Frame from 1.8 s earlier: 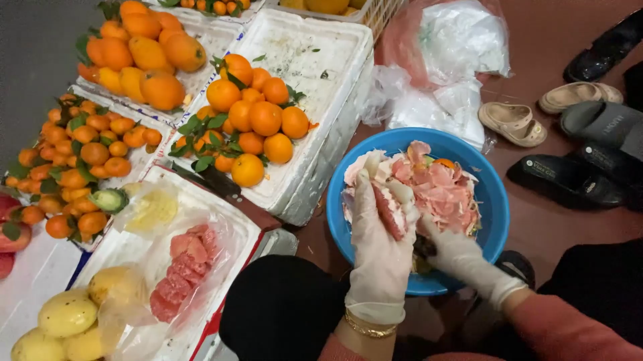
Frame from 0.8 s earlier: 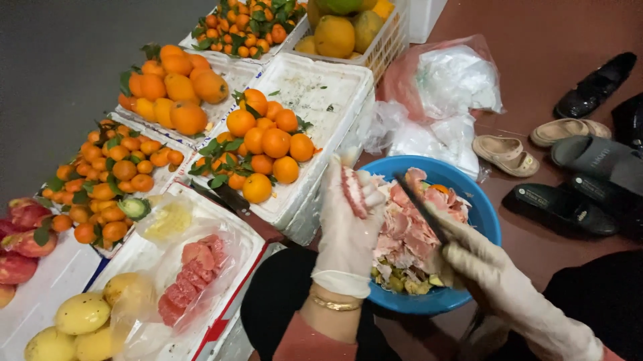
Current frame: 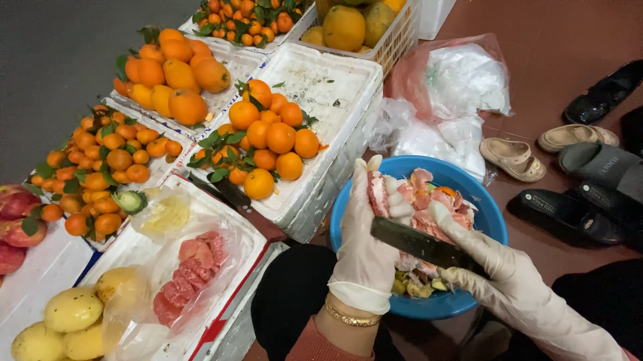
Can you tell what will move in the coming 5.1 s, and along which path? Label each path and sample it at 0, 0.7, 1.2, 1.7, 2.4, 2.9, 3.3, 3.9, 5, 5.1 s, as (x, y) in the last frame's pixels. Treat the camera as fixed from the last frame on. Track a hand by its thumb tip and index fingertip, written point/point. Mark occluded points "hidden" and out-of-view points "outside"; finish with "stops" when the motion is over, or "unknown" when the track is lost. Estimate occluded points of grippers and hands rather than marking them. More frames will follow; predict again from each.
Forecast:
knife with dark blade and wooden handle: (447, 256) (440, 245) (442, 253) (434, 247) (447, 224) (509, 205) (449, 260) (439, 245) (457, 264) (458, 264)
pink pomelo segment: (378, 195) (389, 196) (377, 195) (392, 198) (406, 217) (396, 208) (390, 196) (407, 202) (411, 216) (412, 211)
left hand: (357, 163)/(375, 159) (368, 174)/(381, 162) (354, 165)/(368, 155) (372, 183)/(383, 162) (399, 174)/(403, 169) (382, 173)/(393, 149) (373, 169)/(381, 146) (394, 176)/(404, 160) (398, 182)/(413, 169) (397, 181)/(412, 166)
right hand: (450, 283)/(442, 224) (446, 277)/(438, 217) (448, 286)/(441, 217) (431, 278)/(426, 212) (459, 236)/(444, 248) (511, 213)/(477, 206) (454, 292)/(446, 214) (434, 278)/(429, 202) (468, 294)/(451, 220) (465, 296)/(452, 222)

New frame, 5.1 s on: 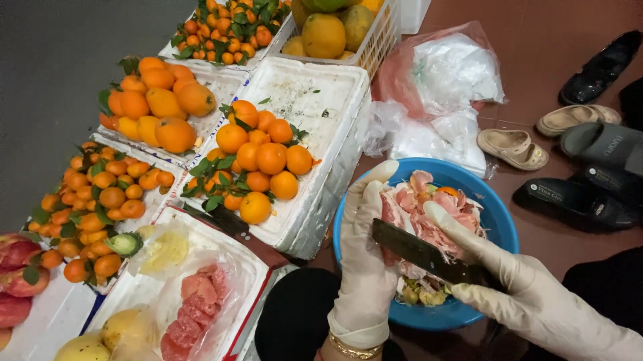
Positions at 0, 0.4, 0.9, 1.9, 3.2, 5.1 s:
knife with dark blade and wooden handle: (448, 267) (435, 254) (460, 252) (466, 276) (436, 260) (404, 258)
pink pomelo segment: (392, 221) (405, 236) (409, 256) (395, 250) (411, 279) (174, 305)
left hand: (372, 191)/(387, 173) (389, 198)/(402, 183) (405, 215)/(421, 198) (385, 203)/(417, 200) (404, 230)/(426, 219) (166, 286)/(151, 290)
right hand: (459, 299)/(438, 223) (433, 288)/(415, 209) (484, 257)/(436, 266) (482, 308)/(454, 242) (449, 298)/(429, 238) (423, 243)/(414, 231)

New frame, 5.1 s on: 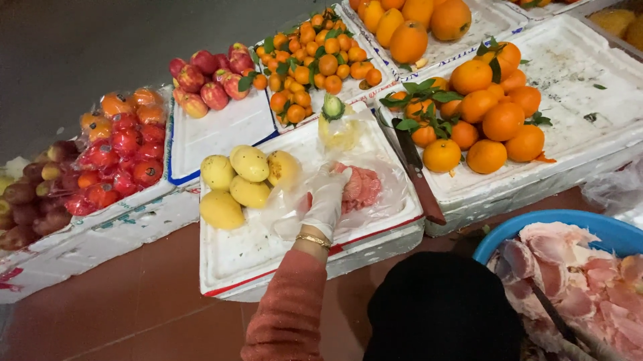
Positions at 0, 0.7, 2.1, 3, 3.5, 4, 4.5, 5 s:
knife with dark blade and wooden handle: (565, 329) outside outside outside outside outside outside outside
pink pomelo segment: (344, 186) (464, 198) stops
left hand: (354, 169)/(339, 162) (385, 154)/(384, 164) outside outside outside outside outside outside
right hand: (613, 340)/(609, 319) outside outside outside outside outside outside outside

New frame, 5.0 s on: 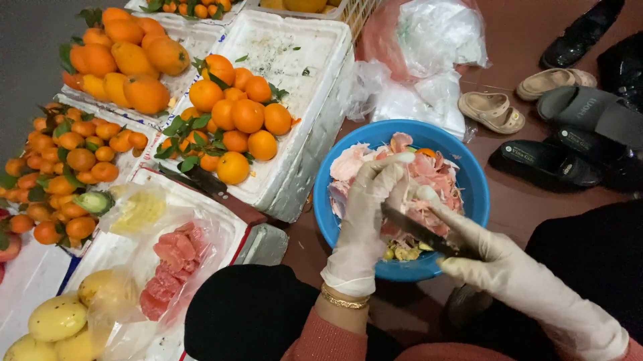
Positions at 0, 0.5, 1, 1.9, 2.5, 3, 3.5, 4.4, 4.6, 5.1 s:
knife with dark blade and wooden handle: (437, 243) (424, 233) (419, 220) (442, 246) (433, 233) (433, 226) (457, 211) (440, 243) (443, 249) (458, 247)
pink pomelo segment: (396, 206) (408, 214) (404, 225) (398, 208) (395, 215) (409, 223) (409, 222) (392, 216) (389, 211) (404, 211)
left hand: (396, 171)/(402, 161) (407, 179)/(414, 169) (414, 181)/(409, 163) (393, 173)/(404, 165) (386, 173)/(401, 171) (393, 178)/(402, 176) (412, 182)/(418, 168) (396, 179)/(405, 170) (388, 171)/(379, 162) (404, 178)/(403, 166)
right hand: (445, 271)/(430, 208) (422, 265)/(417, 198) (424, 247)/(418, 202) (443, 276)/(437, 204) (434, 266)/(429, 200) (434, 261)/(429, 196) (461, 219)/(438, 188) (412, 218)/(420, 212) (417, 222)/(425, 208) (410, 216)/(409, 193)

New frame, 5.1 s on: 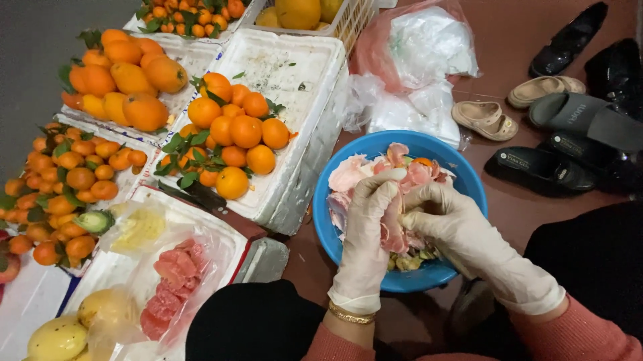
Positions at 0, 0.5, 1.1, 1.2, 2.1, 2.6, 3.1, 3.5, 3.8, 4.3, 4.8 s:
pink pomelo segment: (395, 221) (404, 225) (416, 201) (415, 202) (404, 206) (380, 202) (372, 201) (371, 208) (369, 209) (389, 218) (377, 203)
thin pink pomelo membrane: hidden hidden hidden hidden hidden (409, 197) (391, 201) (401, 189) (398, 194) (469, 137) hidden
left hand: (393, 188)/(392, 176) (404, 190)/(413, 178) (426, 202)/(422, 179) (422, 201)/(420, 180) (403, 192)/(414, 191) (372, 193)/(363, 175) (380, 191)/(367, 177) (394, 208)/(360, 186) (372, 194)/(363, 169) (391, 188)/(401, 173) (383, 187)/(386, 169)
right hand: (401, 225)/(400, 202) (423, 210)/(416, 206) (428, 202)/(429, 209) (431, 202)/(430, 210) (427, 204)/(429, 213) (421, 199)/(426, 212) (395, 233)/(396, 232) (409, 207)/(407, 205) (399, 217)/(404, 210) (469, 151)/(469, 148) (384, 232)/(381, 209)

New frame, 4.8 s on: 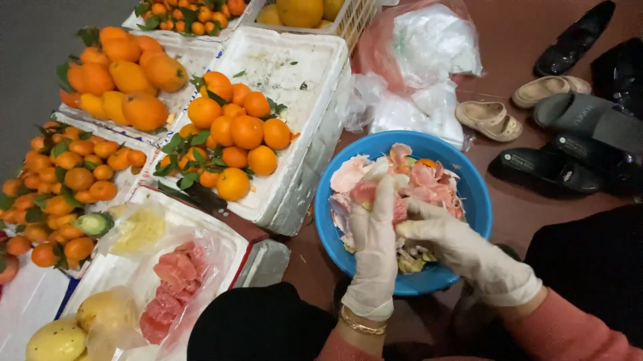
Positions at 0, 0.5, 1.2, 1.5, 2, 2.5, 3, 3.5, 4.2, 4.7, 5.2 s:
pink pomelo segment: (385, 203) (429, 188) (427, 203) (426, 206) (430, 207) (432, 207) (438, 209) (445, 214) (441, 216) (429, 210) (404, 210)
left hand: (392, 186)/(395, 168) (415, 192)/(417, 174) (411, 197)/(422, 184) (412, 201)/(419, 185) (416, 205)/(419, 185) (418, 204)/(423, 186) (425, 206)/(427, 186) (430, 209)/(434, 191) (426, 208)/(433, 185) (449, 219)/(437, 182) (378, 205)/(396, 172)
right hand: (391, 231)/(389, 208) (443, 199)/(434, 179) (456, 197)/(447, 180) (450, 208)/(442, 183) (452, 211)/(440, 185) (451, 212)/(442, 181) (459, 210)/(447, 176) (471, 200)/(458, 178) (466, 202)/(457, 191) (451, 213)/(448, 204) (437, 207)/(432, 202)

